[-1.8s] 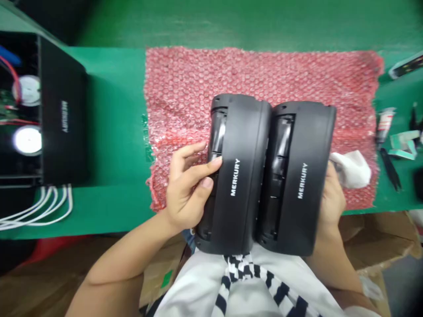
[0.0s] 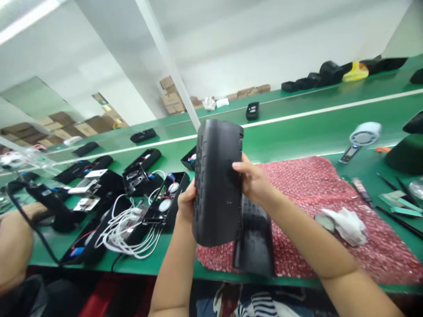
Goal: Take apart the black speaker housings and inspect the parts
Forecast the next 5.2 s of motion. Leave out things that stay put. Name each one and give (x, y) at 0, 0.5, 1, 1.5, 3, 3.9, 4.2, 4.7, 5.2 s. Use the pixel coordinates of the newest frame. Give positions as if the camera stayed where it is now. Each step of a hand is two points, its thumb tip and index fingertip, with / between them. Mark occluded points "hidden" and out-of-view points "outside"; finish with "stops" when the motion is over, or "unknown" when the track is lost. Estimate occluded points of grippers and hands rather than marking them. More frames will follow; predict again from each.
black curved speaker housing: (218, 182) (243, 163) (237, 163) (209, 198) hidden hidden (213, 195) (213, 195) hidden
black curved speaker housing: (254, 240) (254, 240) (254, 240) (254, 240) hidden (220, 198) (247, 174) (254, 167) (241, 174)
left hand: (198, 186)/(207, 172) (224, 158)/(236, 145) (219, 159)/(232, 150) (208, 196)/(207, 188) (239, 155)/(235, 146) (235, 75)/(230, 85) (242, 96)/(241, 105) (250, 179)/(235, 139) (238, 185)/(225, 148)
right hand: (232, 165)/(227, 148) (262, 158)/(261, 128) (250, 162)/(251, 132) (282, 138)/(281, 124) unknown

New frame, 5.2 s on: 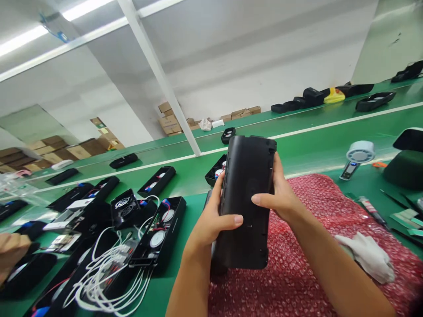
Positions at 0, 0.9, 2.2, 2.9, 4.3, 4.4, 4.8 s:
left hand: (245, 219)/(226, 172) (248, 221)/(218, 174) (239, 227)/(217, 172) (242, 228)/(217, 172) stops
right hand: (250, 194)/(264, 147) (244, 217)/(261, 153) (238, 218)/(263, 153) stops

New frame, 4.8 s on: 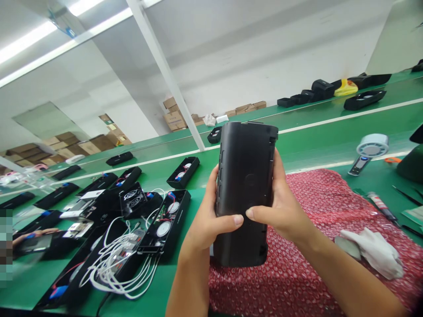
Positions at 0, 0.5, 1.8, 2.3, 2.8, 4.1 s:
black curved speaker housing: (245, 194) (248, 194) (263, 177) (283, 152) (292, 141) (309, 146)
open black speaker base with drivers: hidden hidden hidden (254, 157) (254, 157) (291, 187)
left hand: (246, 216)/(222, 164) (249, 216)/(225, 166) (231, 225)/(224, 189) (164, 191)/(161, 180) (174, 180)/(169, 177) (218, 187)/(222, 185)
right hand: (242, 206)/(270, 144) (248, 205)/(269, 143) (283, 168)/(254, 171) unknown

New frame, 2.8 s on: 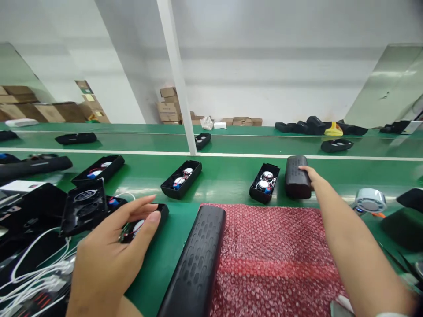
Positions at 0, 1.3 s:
black curved speaker housing: (297, 176) (315, 187)
open black speaker base with drivers: (264, 182) (303, 240)
left hand: (159, 210)/(151, 198) (210, 216)/(213, 210)
right hand: (297, 164)/(295, 170) (306, 225)/(306, 230)

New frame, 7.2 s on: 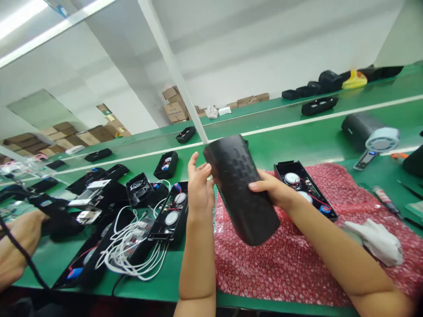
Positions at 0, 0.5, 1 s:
black curved speaker housing: (241, 189) (257, 157) (264, 142)
left hand: (210, 165)/(200, 154) (232, 178)/(231, 179) (232, 184)/(234, 185)

